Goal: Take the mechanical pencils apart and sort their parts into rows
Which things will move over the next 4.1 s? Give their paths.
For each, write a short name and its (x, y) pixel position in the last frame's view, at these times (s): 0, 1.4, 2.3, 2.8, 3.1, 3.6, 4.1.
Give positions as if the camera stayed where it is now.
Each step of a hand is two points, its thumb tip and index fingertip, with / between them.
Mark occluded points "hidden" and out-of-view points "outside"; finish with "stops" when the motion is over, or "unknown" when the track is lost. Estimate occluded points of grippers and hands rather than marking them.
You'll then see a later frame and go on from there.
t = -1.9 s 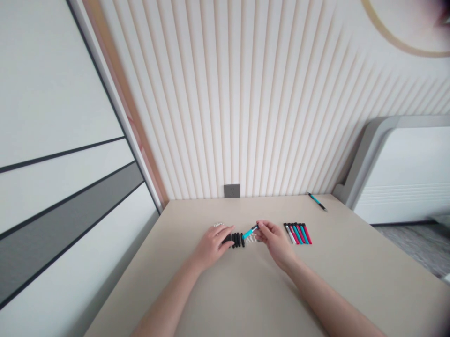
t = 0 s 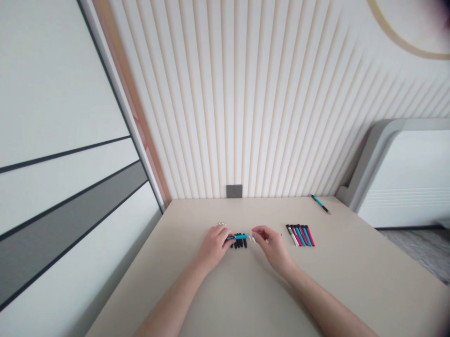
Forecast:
turquoise pencil barrel with black clip: (238, 238) (230, 221) (240, 233) (239, 233) (239, 232) (241, 236) (243, 236)
left hand: (235, 241)/(234, 239) (231, 229)/(232, 230) (231, 237)/(232, 236) (231, 236)/(232, 236) (232, 237)/(232, 236) stops
right hand: (254, 233)/(252, 233) (261, 232)/(257, 230) (262, 238)/(259, 237) (263, 238)/(260, 236) (262, 233)/(257, 232) (255, 237)/(249, 235) (255, 238)/(247, 231)

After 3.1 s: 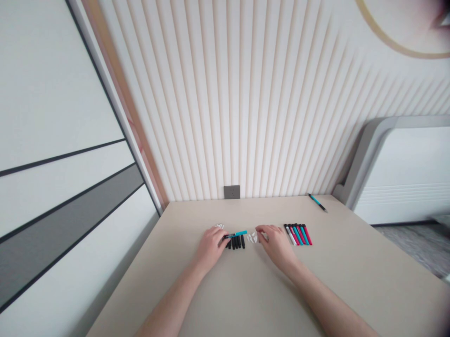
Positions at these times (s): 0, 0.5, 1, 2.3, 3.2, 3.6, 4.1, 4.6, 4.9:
turquoise pencil barrel with black clip: (237, 234) (239, 238) (240, 237) (249, 240) (245, 243) (243, 243) (246, 240) (243, 237) (242, 236)
thin white refill tube: hidden hidden hidden (208, 230) (214, 224) (240, 239) (236, 239) (237, 233) (236, 233)
left hand: (230, 238)/(230, 238) (231, 240)/(231, 241) (232, 241)/(233, 240) (207, 235)/(208, 237) (212, 227)/(213, 232) (236, 240)/(236, 246) (238, 243)/(239, 240) (232, 239)/(230, 234) (231, 238)/(229, 230)
right hand: (259, 234)/(255, 233) (253, 238)/(246, 236) (253, 240)/(245, 232) (250, 240)/(248, 239) (247, 240)/(246, 235) (246, 241)/(245, 236) (249, 237)/(248, 239) stops

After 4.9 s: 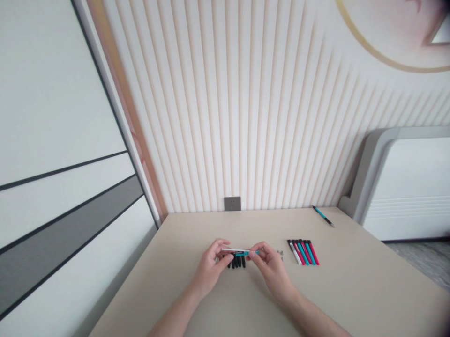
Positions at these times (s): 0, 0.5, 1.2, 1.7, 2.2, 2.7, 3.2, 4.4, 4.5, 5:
turquoise pencil barrel with black clip: (243, 254) (241, 252) (241, 250) (234, 241) (229, 239) (230, 241) (236, 247) (235, 250) (236, 254) (238, 255)
thin white refill tube: (237, 250) (238, 249) (243, 244) (257, 239) (253, 238) (252, 241) (253, 250) (253, 250) (254, 255) (253, 256)
left hand: (232, 256)/(230, 246) (227, 251)/(228, 247) (229, 252)/(232, 247) (222, 245)/(225, 242) (217, 241)/(221, 239) (219, 243)/(223, 240) (223, 248)/(227, 244) (228, 254)/(231, 251) (229, 256)/(233, 254) (229, 257)/(233, 255)
right hand: (251, 253)/(251, 255) (254, 249)/(253, 253) (259, 245)/(258, 248) (267, 239)/(266, 242) (268, 240)/(266, 242) (265, 242)/(263, 245) (255, 250)/(254, 253) (255, 253)/(254, 256) (254, 255)/(253, 258) (255, 256)/(254, 266)

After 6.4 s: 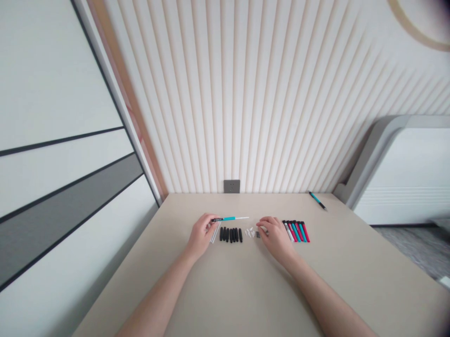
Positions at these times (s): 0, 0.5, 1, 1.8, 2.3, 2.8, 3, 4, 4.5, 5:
black grip section: (240, 235) (240, 235) (240, 235) (240, 235) (240, 235) (240, 235) (240, 235) (240, 235) (241, 239) (260, 219)
small metal spring: hidden hidden hidden hidden (258, 232) (253, 222) (252, 223) (246, 215) (247, 218) (247, 218)
right hand: (261, 227)/(256, 227) (253, 234)/(250, 231) (248, 240)/(245, 233) (258, 233)/(255, 233) (255, 234)/(256, 235) (258, 221)/(258, 223) (257, 222)/(256, 223) (246, 237)/(242, 226) (242, 246)/(238, 232) (260, 220)/(260, 221)

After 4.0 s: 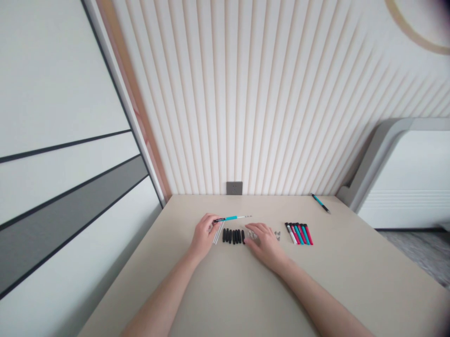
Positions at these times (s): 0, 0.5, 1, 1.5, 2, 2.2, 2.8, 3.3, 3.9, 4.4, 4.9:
turquoise pencil barrel with black clip: (227, 219) (229, 220) (229, 221) (232, 224) (236, 230) stops
black grip section: (243, 237) (244, 239) (263, 221) (259, 223) (252, 229) stops
left hand: (221, 223)/(223, 221) (222, 224)/(225, 222) (222, 224)/(225, 222) (225, 227)/(228, 225) (229, 232)/(231, 232) stops
right hand: (249, 239)/(245, 228) (245, 247)/(241, 233) (263, 221)/(263, 222) (260, 224)/(259, 224) (257, 229)/(256, 227) (259, 226)/(255, 228) (257, 226)/(258, 244) (255, 229)/(256, 242) (256, 230)/(255, 237) (256, 231)/(254, 233) (256, 231)/(255, 240)

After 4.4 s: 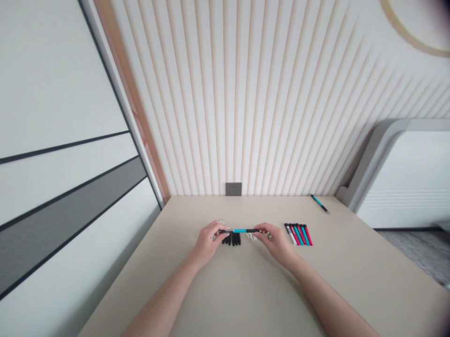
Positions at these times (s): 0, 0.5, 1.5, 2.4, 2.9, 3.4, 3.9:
right hand: (256, 232)/(254, 235) (256, 233)/(255, 242) (276, 221)/(275, 223) (267, 223)/(266, 227) (265, 223)/(263, 225) (260, 229)/(258, 229) (259, 230)/(258, 231)

